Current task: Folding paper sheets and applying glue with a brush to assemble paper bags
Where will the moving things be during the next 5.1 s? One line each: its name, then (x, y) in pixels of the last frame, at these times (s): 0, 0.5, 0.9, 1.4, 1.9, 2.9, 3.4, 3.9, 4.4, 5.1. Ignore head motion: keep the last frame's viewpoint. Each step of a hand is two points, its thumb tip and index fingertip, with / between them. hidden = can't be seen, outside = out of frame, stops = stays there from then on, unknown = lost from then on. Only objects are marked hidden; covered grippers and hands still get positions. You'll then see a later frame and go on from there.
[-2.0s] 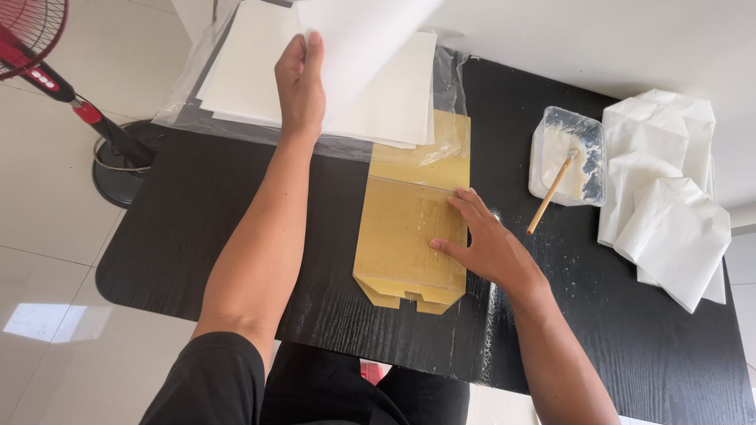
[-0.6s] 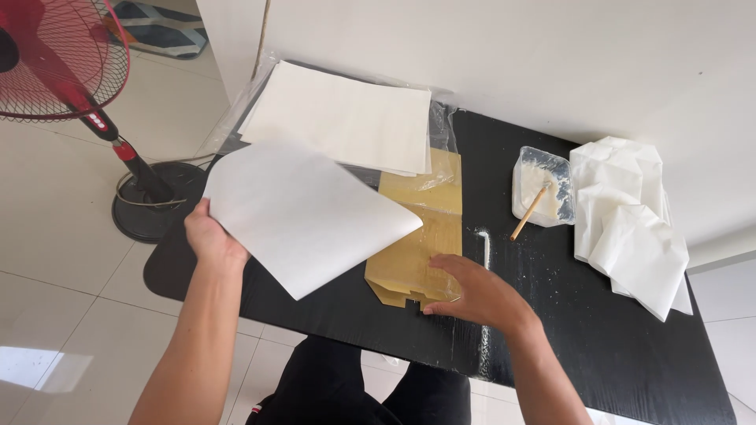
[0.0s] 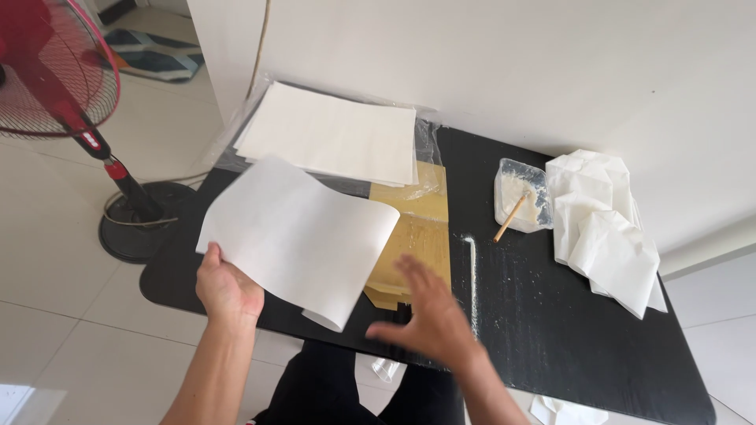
white paper sheet: (295, 238) (311, 231) (324, 239) (309, 257) (318, 278) (344, 282) (347, 275) stops
yellow cardboard template: (413, 236) (413, 236) (413, 236) (417, 228) (413, 210) (407, 236) (410, 229) stops
left hand: (217, 244)/(228, 231) (217, 263)/(219, 250) (200, 263)/(135, 261) (331, 314)/(317, 264) (337, 347)/(337, 291) (368, 333)/(347, 262) (376, 327)/(351, 261) (378, 324)/(347, 256) (374, 323)/(342, 252) (372, 345)/(347, 259)
right hand: (366, 333)/(392, 260) (399, 271)/(388, 253) (429, 303)/(414, 290) (429, 309)/(428, 295) (452, 253)/(452, 249) (424, 307)/(425, 298) (420, 295)/(421, 298) (417, 295)/(419, 298) (422, 305)/(422, 301) (415, 301)/(420, 304)

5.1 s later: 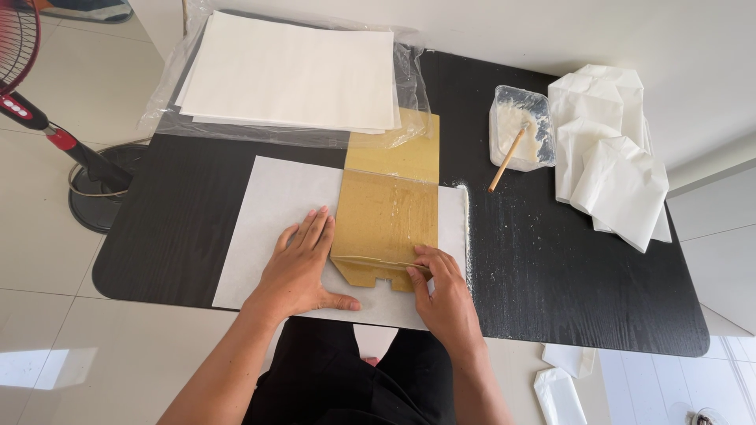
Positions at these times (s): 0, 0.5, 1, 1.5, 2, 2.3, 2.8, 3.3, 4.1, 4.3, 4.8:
white paper sheet: (328, 242) (329, 243) (330, 241) (330, 241) (327, 243) (358, 249) (378, 244) (382, 250) stops
yellow cardboard template: (387, 201) (388, 201) (389, 198) (390, 199) (397, 160) stops
left hand: (366, 317)/(330, 226) (366, 316)/(329, 224) (366, 317)/(331, 224) (368, 314)/(343, 228) (233, 308)/(239, 241) (286, 253)/(264, 212) (363, 253)/(344, 215) (382, 262)/(357, 216) (396, 273)/(398, 193) (398, 275)/(403, 192) (399, 279)/(403, 196)
right hand: (409, 267)/(414, 269) (410, 267)/(415, 269) (397, 280)/(414, 276) (394, 294)/(414, 278) (397, 293)/(415, 281) (395, 293)/(412, 270) (399, 292)/(416, 261) (423, 277)/(436, 243) (404, 288)/(423, 250) (404, 290)/(423, 247) (430, 236)/(447, 212)

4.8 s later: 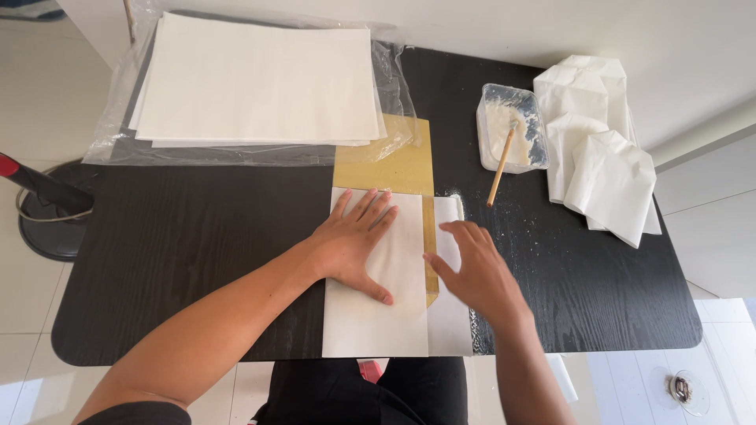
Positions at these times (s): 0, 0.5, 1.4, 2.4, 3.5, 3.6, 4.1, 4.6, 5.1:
left hand: (398, 308)/(395, 212) (401, 297)/(397, 211) (405, 293)/(403, 211) (409, 289)/(406, 209) (410, 290)/(414, 227) stops
right hand: (428, 257)/(442, 227) (417, 227)/(440, 187) (416, 228)/(438, 181) (429, 223)/(425, 189) (424, 303)/(439, 248) (424, 320)/(441, 257) (428, 350)/(431, 285) (433, 239)/(427, 215) (425, 321)/(442, 247)

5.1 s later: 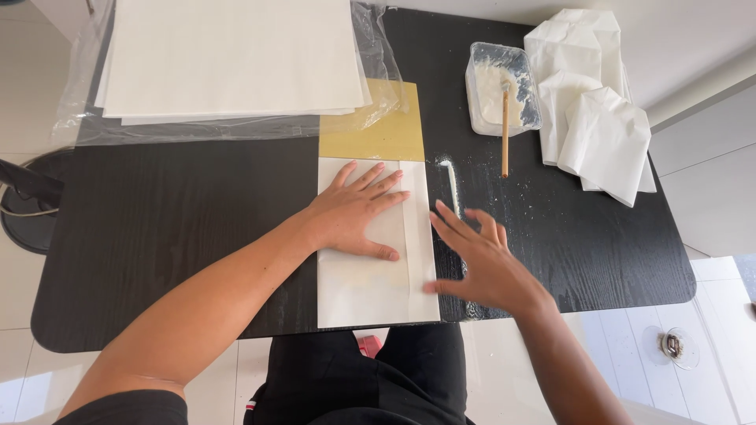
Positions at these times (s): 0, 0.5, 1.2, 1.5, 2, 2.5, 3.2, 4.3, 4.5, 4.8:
wooden glue brush: (506, 131) (506, 131) (505, 124) (557, 99) (587, 102) (622, 102) (553, 111) (546, 128) (539, 127) (556, 125)
left hand: (403, 264)/(403, 200) (404, 264)/(400, 186) (424, 258)/(427, 206) (420, 258)/(427, 206) (421, 257)/(434, 210) (421, 251)/(443, 211) (423, 254)/(440, 211) (423, 256)/(436, 207) stops
right hand: (419, 293)/(433, 218) (494, 252)/(509, 210) (492, 138)/(495, 120) (551, 99)/(549, 90) (586, 96)/(581, 101) (614, 91)/(608, 100) (535, 117)/(529, 110) (505, 137)/(505, 142) (502, 137)/(503, 144) (518, 133)/(516, 141)

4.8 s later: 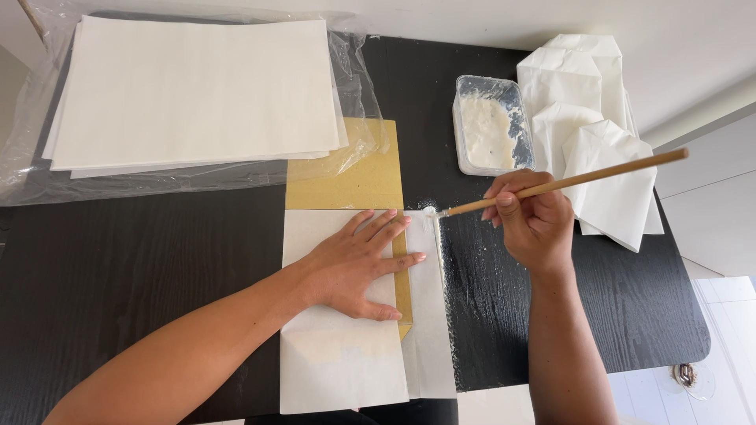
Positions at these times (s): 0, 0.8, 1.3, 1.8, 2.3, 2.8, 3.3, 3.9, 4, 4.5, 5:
wooden glue brush: (547, 188) (527, 179) (531, 170) (610, 168) (623, 163) (621, 177) (560, 312) (550, 307) (560, 304) (551, 307) (564, 298)
left hand: (399, 322)/(419, 259) (400, 322)/(421, 269) (398, 318)/(417, 281) (396, 320)/(414, 279) (396, 321)/(415, 278) (395, 319)/(413, 283) (395, 318)/(419, 302) (405, 348)/(420, 307) (404, 348)/(420, 307) (403, 347)/(417, 311) (404, 345)/(415, 321)
right hand: (505, 191)/(503, 197) (492, 192)/(489, 203) (492, 179)/(492, 187) (585, 152)/(574, 152) (601, 147)/(590, 154) (606, 172)/(580, 181) (528, 299)/(517, 297) (513, 293)/(503, 297) (529, 298)/(515, 301) (507, 292)/(501, 292) (518, 285)/(508, 281)

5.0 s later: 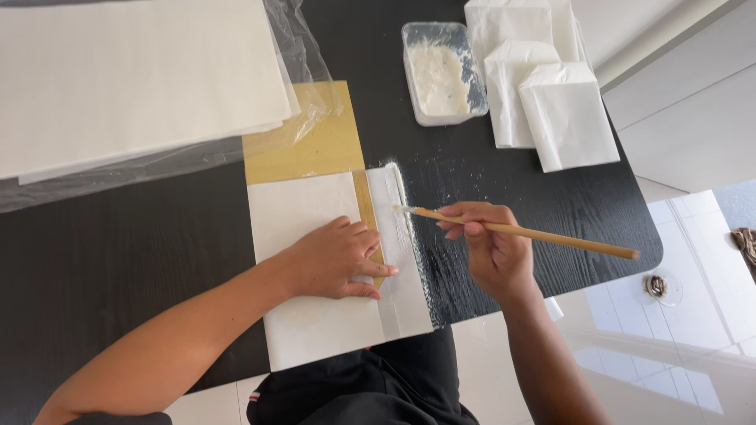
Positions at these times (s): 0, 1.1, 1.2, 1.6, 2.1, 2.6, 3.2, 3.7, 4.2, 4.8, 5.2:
wooden glue brush: (510, 229) (466, 213) (466, 216) (498, 232) (554, 273) (530, 303) (557, 310) (520, 288) (512, 284) (529, 304) (554, 326)
right hand: (468, 224)/(462, 222) (442, 202)/(434, 201) (438, 205)/(433, 205) (465, 238)/(455, 245) (504, 269)/(497, 260) (476, 291)/(475, 281) (495, 298)/(487, 292) (466, 286)/(464, 289) (466, 292)/(460, 296) (478, 310)/(471, 315) (484, 317)/(487, 311)

